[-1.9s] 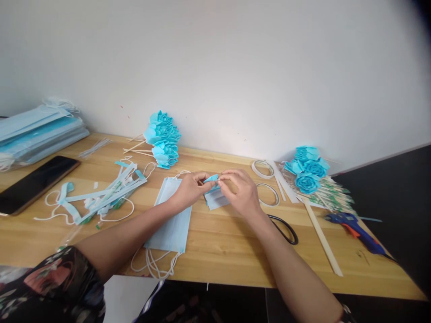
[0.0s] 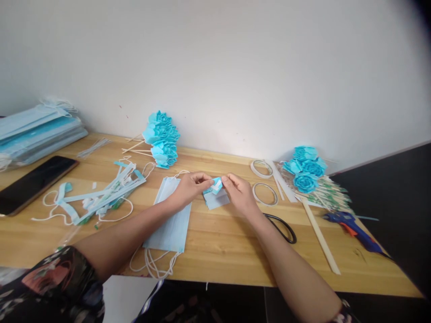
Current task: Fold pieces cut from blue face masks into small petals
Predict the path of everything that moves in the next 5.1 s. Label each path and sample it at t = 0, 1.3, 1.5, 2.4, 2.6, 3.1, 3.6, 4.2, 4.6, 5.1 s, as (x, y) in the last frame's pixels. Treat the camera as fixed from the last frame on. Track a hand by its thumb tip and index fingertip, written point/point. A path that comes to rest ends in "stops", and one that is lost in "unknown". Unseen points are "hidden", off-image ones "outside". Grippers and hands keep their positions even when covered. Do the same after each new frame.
small folded blue mask petal: (216, 186) (205, 174) (205, 174) (213, 165) (220, 175) (212, 179) (198, 175) (199, 175) (199, 177) (194, 166)
white and pale blue cut mask piece: (216, 199) (216, 199) (216, 199) (216, 199) (216, 199) (216, 199) (207, 207) (216, 198) (231, 182) (232, 184)
left hand: (216, 181)/(212, 186) (197, 161)/(199, 166) (199, 165)/(200, 169) (201, 184)/(202, 190) (202, 185)/(203, 190) (212, 180)/(213, 169) (190, 168)/(195, 162) (191, 170)/(200, 167) (197, 179)/(202, 178) (198, 169)/(194, 169)
right hand: (223, 177)/(222, 187) (228, 179)/(219, 173) (225, 180)/(219, 177) (217, 165)/(212, 162) (228, 173)/(222, 170) (219, 179)/(215, 173) (214, 192)/(216, 195) (218, 189)/(222, 192) (236, 172)/(233, 168) (235, 172)/(232, 167)

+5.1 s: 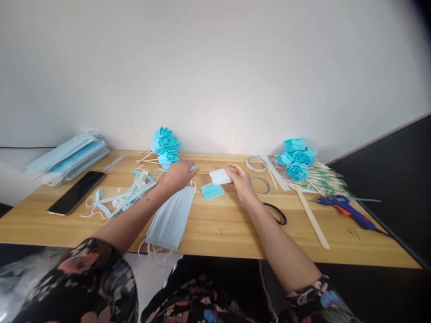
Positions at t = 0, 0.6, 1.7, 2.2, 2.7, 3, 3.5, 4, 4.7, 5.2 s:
white and pale blue cut mask piece: (220, 177) (215, 185) (209, 185) (208, 185) (207, 184) (207, 186) (205, 182) (202, 177) (209, 184) (200, 172)
left hand: (197, 169)/(194, 170) (186, 200)/(189, 195) (210, 179)/(211, 181) (207, 183)/(213, 181) (208, 179)/(208, 180) (209, 183)/(212, 184) (208, 175)/(205, 179) (203, 170)/(200, 174) (212, 183)/(211, 180) (200, 168)/(199, 170)
right hand: (226, 169)/(226, 165) (222, 172)/(219, 162) (211, 183)/(211, 178) (212, 182)/(212, 182) (217, 177)/(217, 178) (212, 181)/(212, 181) (217, 174)/(218, 177) (214, 176)/(219, 163) (215, 179)/(217, 162) (219, 176)/(218, 168)

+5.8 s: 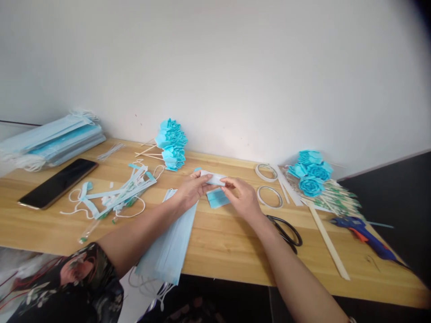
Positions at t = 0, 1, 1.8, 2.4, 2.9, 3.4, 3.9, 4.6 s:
white and pale blue cut mask piece: (213, 179) (218, 181) (216, 178) (216, 179) (215, 181) (219, 188) (221, 188) (218, 182)
left hand: (213, 175)/(210, 175) (220, 179)/(217, 180) (222, 182)/(217, 173) (219, 180)/(214, 173) (220, 181)/(217, 175) (219, 182)/(217, 189) (223, 190)/(216, 193) (220, 182)/(215, 185)
right hand: (224, 187)/(220, 182) (228, 182)/(228, 183) (227, 183)/(228, 185) (235, 178)/(232, 173) (226, 186)/(226, 184) (228, 183)/(226, 174) (231, 181)/(228, 180) (226, 185)/(224, 185)

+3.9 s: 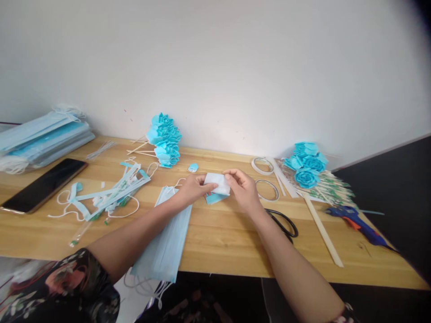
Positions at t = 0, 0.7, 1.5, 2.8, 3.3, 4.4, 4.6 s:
white and pale blue cut mask piece: (217, 184) (213, 178) (213, 175) (215, 180) (214, 180) (216, 175) (218, 176)
left hand: (219, 185)/(212, 188) (215, 177)/(211, 181) stops
right hand: (227, 176)/(224, 176) (222, 181)/(220, 180) (223, 179)/(225, 176) (223, 179)/(223, 166) (221, 179)/(221, 167) (217, 186)/(214, 174) (218, 182)/(215, 174)

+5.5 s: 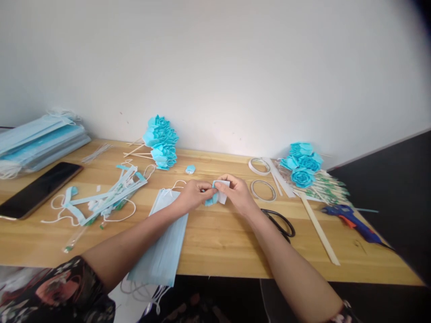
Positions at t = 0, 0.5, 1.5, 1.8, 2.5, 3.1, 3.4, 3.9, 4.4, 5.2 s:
white and pale blue cut mask piece: (220, 190) (220, 191) (207, 177) stops
left hand: (217, 189)/(209, 201) (220, 192)/(216, 196) (208, 177)/(208, 177) (211, 176)/(209, 179) (211, 176)/(209, 174) (213, 178)/(211, 174) (210, 177)/(210, 174) (211, 178)/(211, 175) (213, 179)/(214, 176) (209, 177)/(211, 175)
right hand: (216, 184)/(217, 185) (218, 181)/(217, 184) (216, 186)/(206, 184) (217, 186)/(205, 183) (212, 186)/(208, 188) (217, 181)/(216, 182) (215, 183)/(214, 180) (219, 185)/(208, 184) (216, 182)/(217, 184) (214, 186)/(208, 186)

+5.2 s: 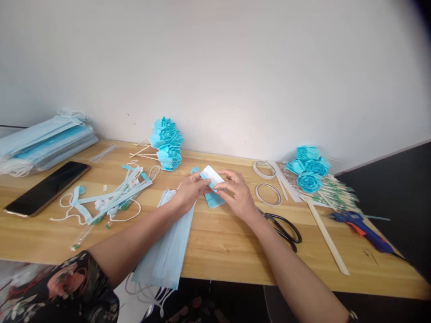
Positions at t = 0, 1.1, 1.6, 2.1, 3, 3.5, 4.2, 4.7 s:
white and pale blue cut mask piece: (212, 177) (214, 179) (216, 178) (220, 181) (219, 190) stops
left hand: (215, 180)/(216, 178) (220, 182)/(220, 178) (217, 181)/(212, 169) (218, 180)/(216, 186) (220, 182)/(214, 194) (219, 180)/(215, 190) (217, 180)/(216, 187) (217, 180)/(216, 187)
right hand: (219, 188)/(213, 189) (222, 184)/(223, 186) (219, 186)/(219, 171) (216, 189)/(217, 178) (225, 185)/(222, 183) (224, 189)/(218, 188) (231, 177)/(222, 179) (218, 187)/(218, 191)

